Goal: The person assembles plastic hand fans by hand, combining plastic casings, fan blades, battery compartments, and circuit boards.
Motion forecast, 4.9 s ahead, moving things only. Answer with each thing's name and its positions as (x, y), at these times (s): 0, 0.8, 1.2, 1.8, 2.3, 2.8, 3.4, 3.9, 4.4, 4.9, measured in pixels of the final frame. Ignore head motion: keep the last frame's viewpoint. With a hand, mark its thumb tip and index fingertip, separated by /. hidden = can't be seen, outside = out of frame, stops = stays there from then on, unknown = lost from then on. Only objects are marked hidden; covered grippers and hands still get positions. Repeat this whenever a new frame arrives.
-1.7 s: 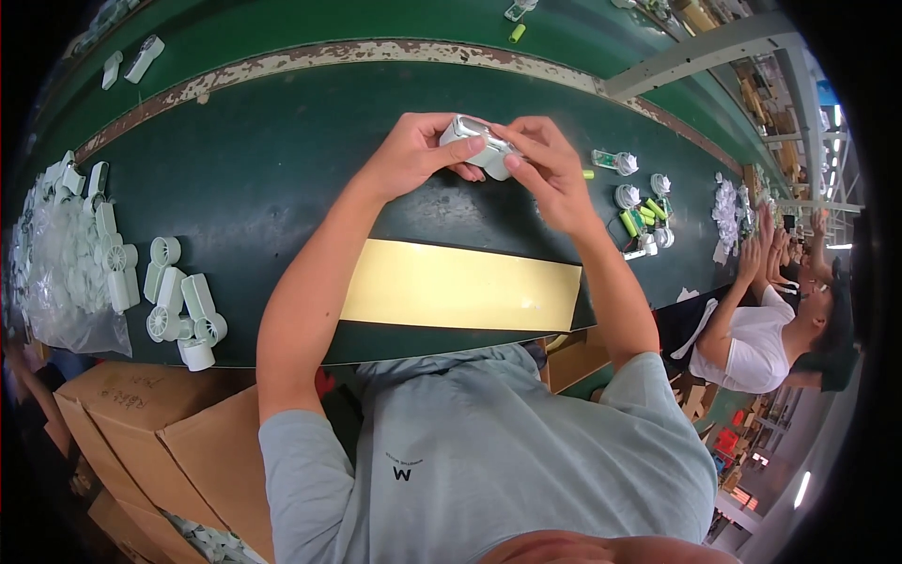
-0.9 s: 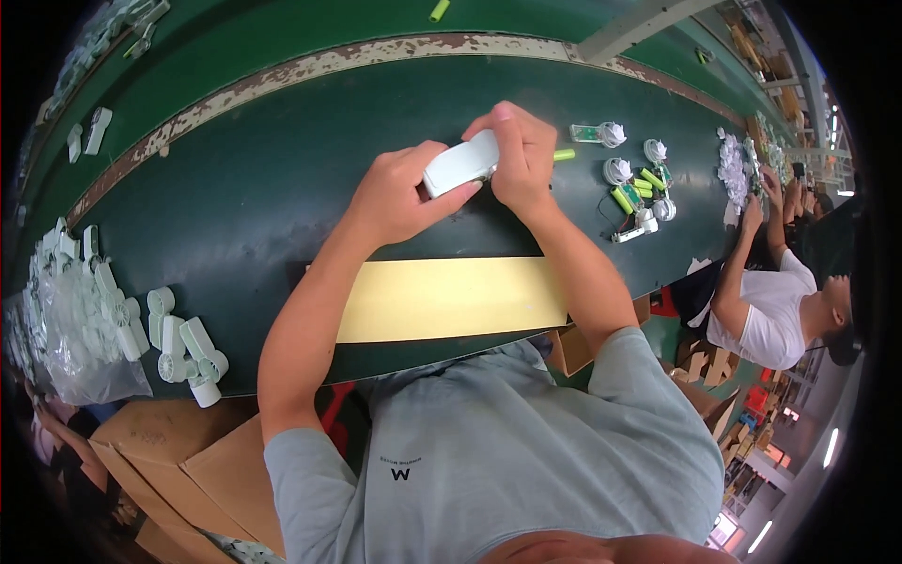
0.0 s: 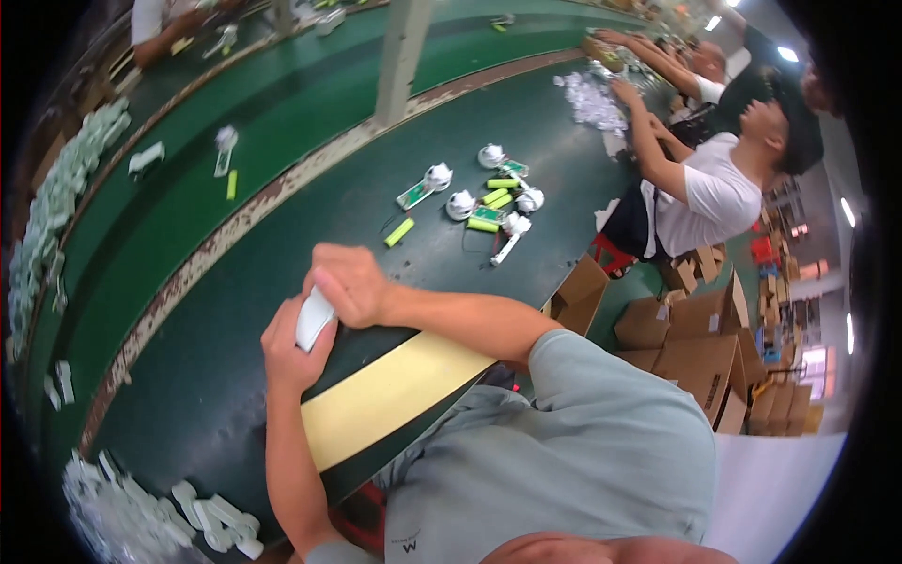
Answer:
white hand fan with chrome front: (316, 316) (327, 294) (331, 311) (307, 334) (284, 303) (303, 330) (284, 316) (287, 315) (208, 160) (208, 160)
left hand: (330, 321)/(310, 296) (318, 302)/(296, 276) (333, 317)/(312, 292) (352, 317)/(321, 290) (315, 303)/(300, 275) (351, 317)/(325, 282) (279, 281)/(312, 300) (255, 266)/(319, 304) (284, 261)/(290, 261) (282, 263)/(284, 268)
right hand: (320, 272)/(314, 291) (304, 261)/(308, 264) (313, 270)/(318, 281) (351, 265)/(328, 263) (323, 259)/(305, 254) (342, 252)/(334, 271) (326, 244)/(306, 259) (321, 223)/(309, 254) (283, 201)/(277, 216) (495, 174)/(510, 145)

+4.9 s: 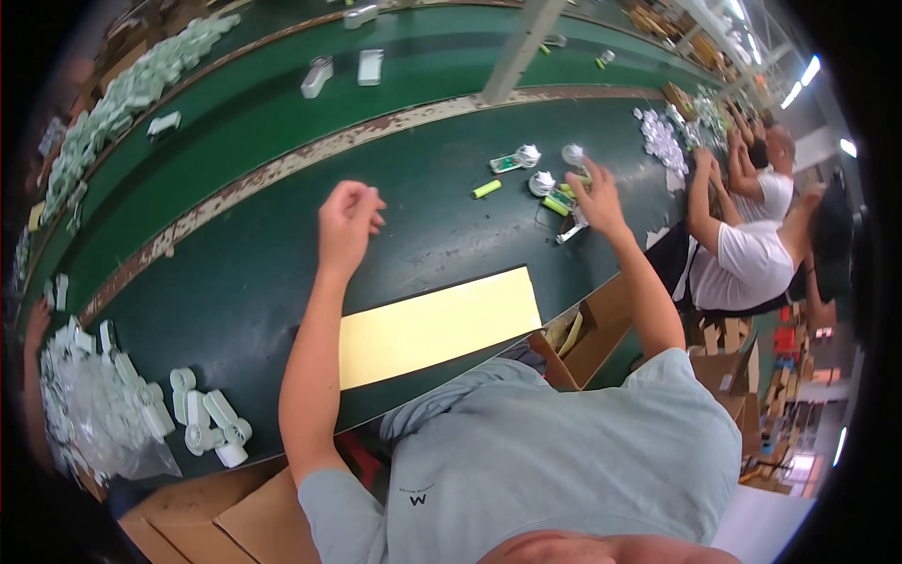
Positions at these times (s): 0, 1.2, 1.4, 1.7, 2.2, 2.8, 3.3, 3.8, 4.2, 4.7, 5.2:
pale mint fan casing: (225, 416) (225, 329) (240, 306) (244, 230) (346, 162) (325, 181) (327, 181) (327, 183) (357, 189) (359, 196) (340, 191)
fan front with circuit board and wired green battery: (574, 227) (516, 211) (507, 216) (520, 199) (469, 139) (412, 165) (403, 167) (405, 163) (391, 165) (385, 171) (379, 187)
left hand: (372, 191)/(371, 197) (233, 347)/(200, 313) (241, 313)/(218, 296) (242, 237)/(224, 222) (316, 166)/(312, 162) (312, 192)/(309, 182) (293, 189)/(316, 186) (290, 189)/(315, 186) (328, 179)/(375, 184) (346, 189)/(371, 183) (335, 185)/(351, 180)
right hand: (567, 175)/(584, 155) (493, 227)/(504, 198) (491, 221)/(496, 189) (509, 198)/(512, 174) (448, 167)/(441, 150) (388, 191)/(398, 169) (389, 175)/(384, 168) (385, 185)/(377, 162) (419, 173)/(396, 154) (395, 194)/(391, 157) (391, 201)/(383, 172)

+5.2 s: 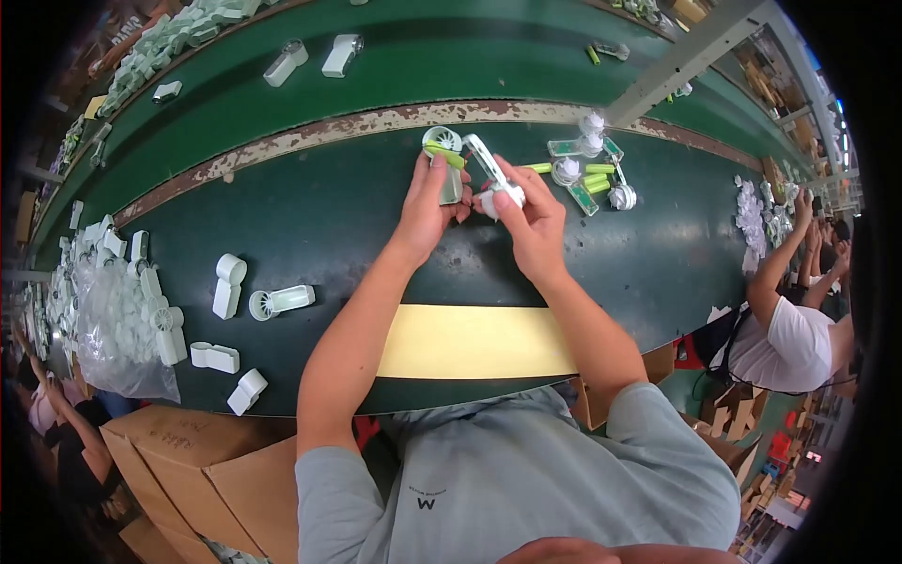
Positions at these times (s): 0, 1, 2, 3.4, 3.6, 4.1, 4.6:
pale mint fan casing: (445, 164) (428, 154) (404, 145) (354, 143) (352, 145) hidden hidden
fan front with circuit board and wired green battery: (493, 175) (470, 200) (454, 198) (368, 180) (364, 181) (352, 176) (348, 204)
small black foam pad: hidden hidden hidden hidden hidden (368, 321) (407, 335)
left hand: (439, 154)/(456, 153) (423, 148)/(439, 149) (384, 149)/(414, 141) (345, 125)/(351, 102) (334, 129)/(345, 101) (323, 105)/(335, 76) (327, 113)/(363, 80)
right hand: (497, 192)/(496, 158) (465, 218)/(454, 187) (449, 216)/(449, 184) (379, 337)/(370, 306) (370, 330)/(367, 304) (371, 319)/(372, 310) (422, 339)/(416, 326)

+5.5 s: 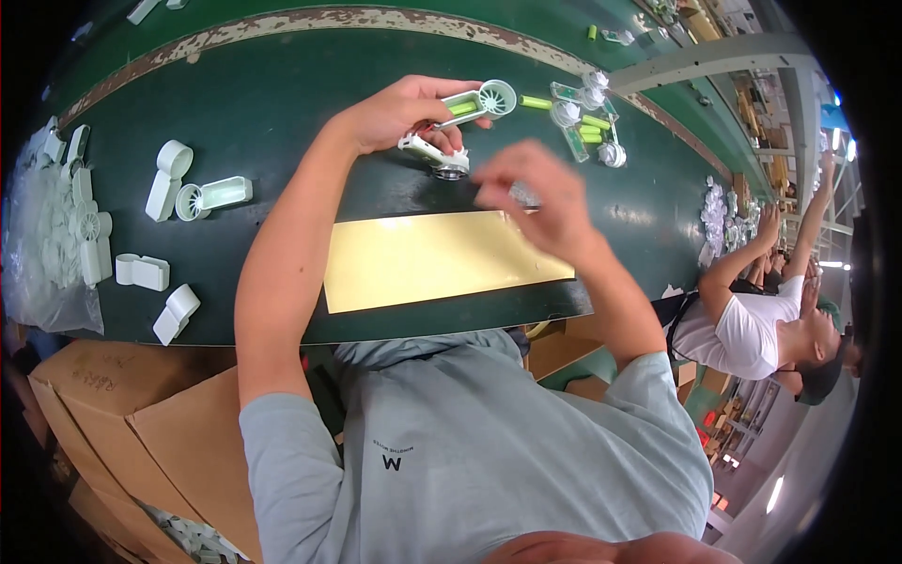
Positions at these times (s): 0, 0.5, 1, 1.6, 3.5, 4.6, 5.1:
pale mint fan casing: (475, 104) (460, 124) (471, 102) (472, 83) (421, 93) (477, 119) (476, 124)
fan front with circuit board and wired green battery: (435, 155) (439, 168) (433, 159) (483, 121) (440, 83) (489, 91) (484, 98)
small black foam pad: (482, 179) (462, 120) (458, 104) hidden hidden hidden hidden
left hand: (449, 114)/(484, 89) (449, 125)/(486, 116) (450, 107)/(481, 96) (458, 83)/(478, 84) (443, 84)/(445, 76) (454, 85)/(479, 94) (454, 94)/(476, 100)
right hand: (482, 191)/(481, 172) (481, 124)/(476, 115) (526, 124)/(531, 97) (493, 149)/(505, 114) (473, 107)/(466, 76) (518, 109)/(509, 87) (514, 120)/(509, 96)

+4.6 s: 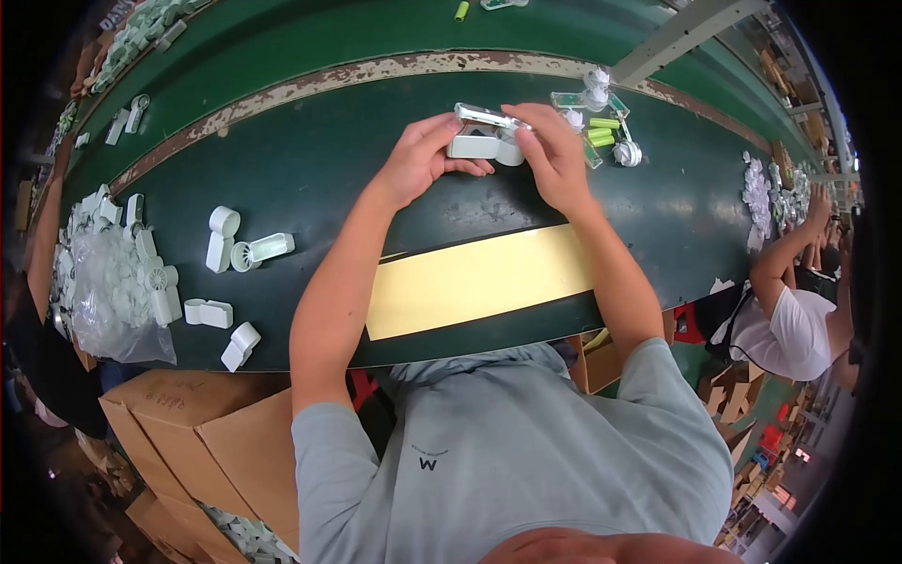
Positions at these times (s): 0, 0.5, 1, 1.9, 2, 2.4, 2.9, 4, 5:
pale mint fan casing: (485, 148) (484, 154) (481, 154) (517, 154) (518, 162) (522, 173) (524, 172) (503, 164) (520, 172)
fan front with circuit board and wired green battery: (490, 118) (487, 127) (484, 131) (520, 168) (521, 179) (523, 189) hidden (511, 160) (527, 154)
left hand: (456, 120)/(485, 122) (457, 129)/(482, 129) (473, 148)/(485, 132) (507, 173)/(519, 141) (515, 185)/(522, 147) (521, 203)/(510, 165) (523, 202)/(513, 167) (501, 179)/(507, 170) (516, 188)/(515, 155)
right hand: (521, 132)/(508, 111) (519, 143)/(508, 120) (517, 148)/(503, 124) (546, 133)/(527, 115) (547, 133)/(528, 131) (563, 133)/(539, 147) (562, 134)/(538, 150) (547, 135)/(519, 135) (574, 145)/(547, 132)

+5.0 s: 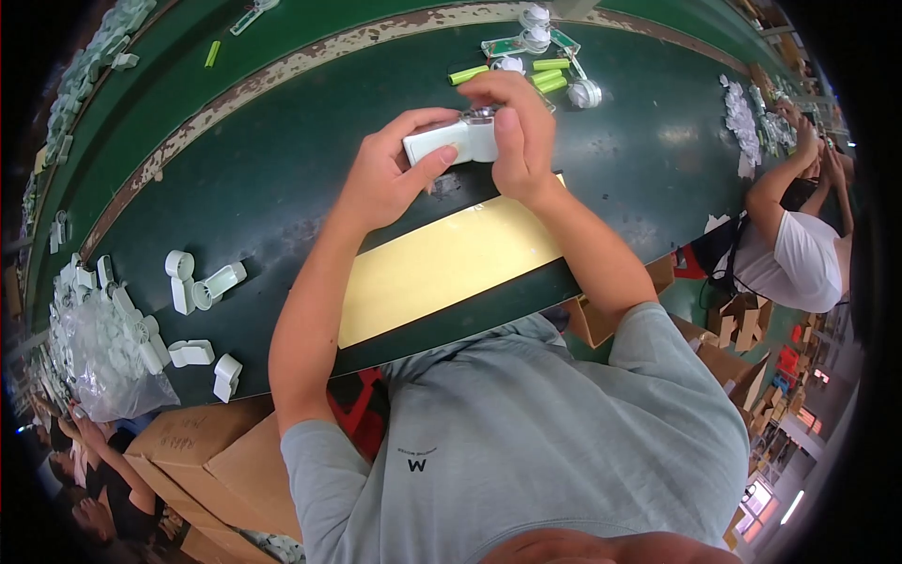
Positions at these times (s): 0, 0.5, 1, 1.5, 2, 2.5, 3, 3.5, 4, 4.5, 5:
pale mint fan casing: (454, 142) (471, 162) (468, 153) (467, 163) (451, 145) (440, 138) (445, 147) (439, 132) (441, 138) (460, 144) (494, 157)
fan front with circuit board and wired green battery: (458, 120) hidden hidden hidden hidden hidden hidden (433, 112) (442, 135) hidden hidden
left hand: (454, 160)/(449, 123) (470, 182)/(459, 146) (468, 177)/(454, 138) (476, 185)/(461, 148) (460, 175)/(443, 135) (446, 161)/(435, 137) (446, 176)/(440, 142) (445, 156)/(427, 114) (428, 144)/(430, 109) (466, 174)/(450, 126) (500, 193)/(472, 160)
right hand: (507, 99)/(475, 90) (509, 115)/(480, 124) (533, 127)/(472, 114) (494, 104)/(472, 127) (527, 92)/(453, 93) (494, 100)/(452, 87) (494, 127)/(446, 101) (499, 110)/(453, 80) (468, 111)/(440, 100) (491, 111)/(465, 100) (514, 97)/(493, 120)

